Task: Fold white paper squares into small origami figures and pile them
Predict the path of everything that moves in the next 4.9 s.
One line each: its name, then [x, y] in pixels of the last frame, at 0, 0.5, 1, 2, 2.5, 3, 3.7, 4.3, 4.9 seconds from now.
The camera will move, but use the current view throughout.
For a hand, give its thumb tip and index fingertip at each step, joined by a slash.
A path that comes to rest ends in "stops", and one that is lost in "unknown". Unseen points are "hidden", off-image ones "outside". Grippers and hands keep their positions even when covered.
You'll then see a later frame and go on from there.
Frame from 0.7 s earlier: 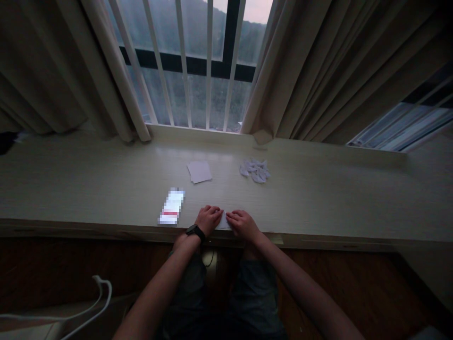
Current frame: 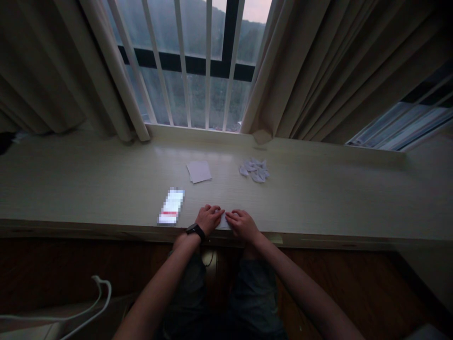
white paper square being folded: [224, 222] [224, 222] [223, 223] [224, 222] [224, 222] [226, 221] [233, 217] [234, 219] [234, 222]
left hand: [221, 217]/[225, 212] [221, 218]/[225, 213] [221, 218]/[225, 213] [222, 217]/[225, 213] [222, 218]/[226, 213] [221, 218]/[226, 212] [230, 221]/[232, 215] stops
right hand: [232, 226]/[224, 217] [232, 226]/[224, 217] [232, 226]/[224, 218] [232, 226]/[224, 218] [232, 229]/[225, 217] [234, 228]/[230, 219] [238, 210]/[236, 205] [232, 209]/[232, 208] [233, 210]/[232, 210]

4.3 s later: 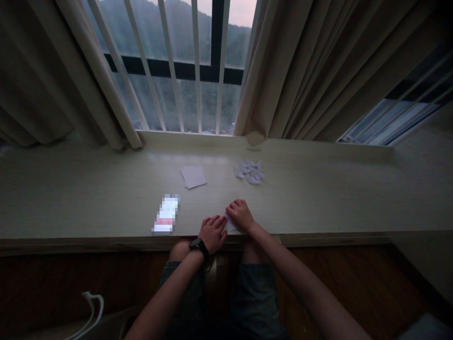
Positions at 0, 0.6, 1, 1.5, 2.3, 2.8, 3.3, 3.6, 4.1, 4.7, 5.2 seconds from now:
left hand: [226, 231]/[230, 219] [226, 229]/[230, 219] [227, 229]/[229, 220] [224, 229]/[230, 221] [227, 236]/[232, 226] [222, 237]/[229, 228] [221, 240]/[229, 228] [223, 242]/[229, 226] [223, 242]/[230, 227] [223, 239]/[231, 226] [223, 238]/[230, 226]
right hand: [229, 213]/[229, 212] [229, 214]/[228, 214] [228, 216]/[227, 217] [237, 206]/[236, 206] [238, 238]/[230, 230] [232, 224]/[231, 224] [231, 219]/[231, 219] [231, 220]/[232, 220] [231, 220]/[231, 220] [232, 224]/[231, 223] [235, 239]/[227, 229]

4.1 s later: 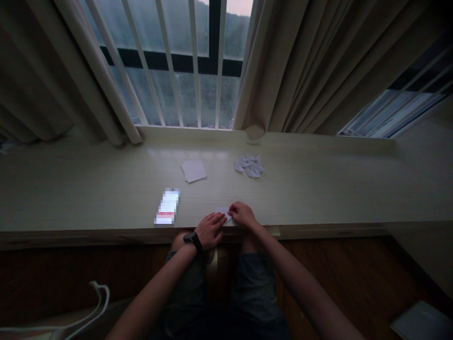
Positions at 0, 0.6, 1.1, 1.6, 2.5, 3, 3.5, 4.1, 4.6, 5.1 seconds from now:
right hand: [230, 212]/[231, 213] [231, 216]/[230, 215] [234, 230]/[226, 221] [236, 234]/[226, 223] [235, 233]/[225, 224] [234, 228]/[227, 218] [235, 229]/[227, 218] [235, 230]/[227, 218] [235, 223]/[229, 216] [234, 226]/[229, 218]

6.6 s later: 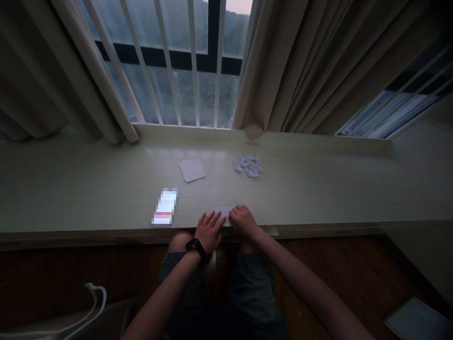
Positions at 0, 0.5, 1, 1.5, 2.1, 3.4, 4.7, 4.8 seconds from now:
left hand: [220, 233]/[227, 218] [219, 233]/[227, 218] [219, 234]/[227, 218] [220, 224]/[225, 215] [221, 216]/[218, 214] [219, 216]/[216, 216] [214, 220]/[216, 211] [213, 220]/[215, 211]
right hand: [231, 218]/[232, 219] [232, 217]/[232, 218] [234, 212]/[234, 212] [226, 227]/[223, 218] [226, 226]/[223, 219] [226, 228]/[222, 219] [222, 223]/[220, 215] [222, 223]/[220, 214]

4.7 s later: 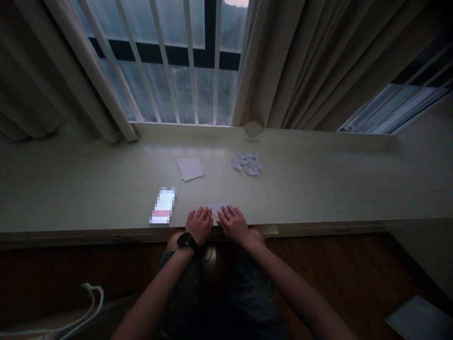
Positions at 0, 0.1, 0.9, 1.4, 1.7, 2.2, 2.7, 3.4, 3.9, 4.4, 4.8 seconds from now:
left hand: [212, 220]/[214, 211] [212, 220]/[214, 210] [219, 227]/[222, 214] [219, 225]/[223, 213] stops
right hand: [220, 223]/[218, 214] [221, 223]/[218, 214] [223, 224]/[218, 216] [228, 213]/[225, 206] [222, 210]/[222, 206] [223, 208]/[221, 204] [226, 210]/[221, 209] [226, 218]/[221, 211] [228, 221]/[221, 214] stops

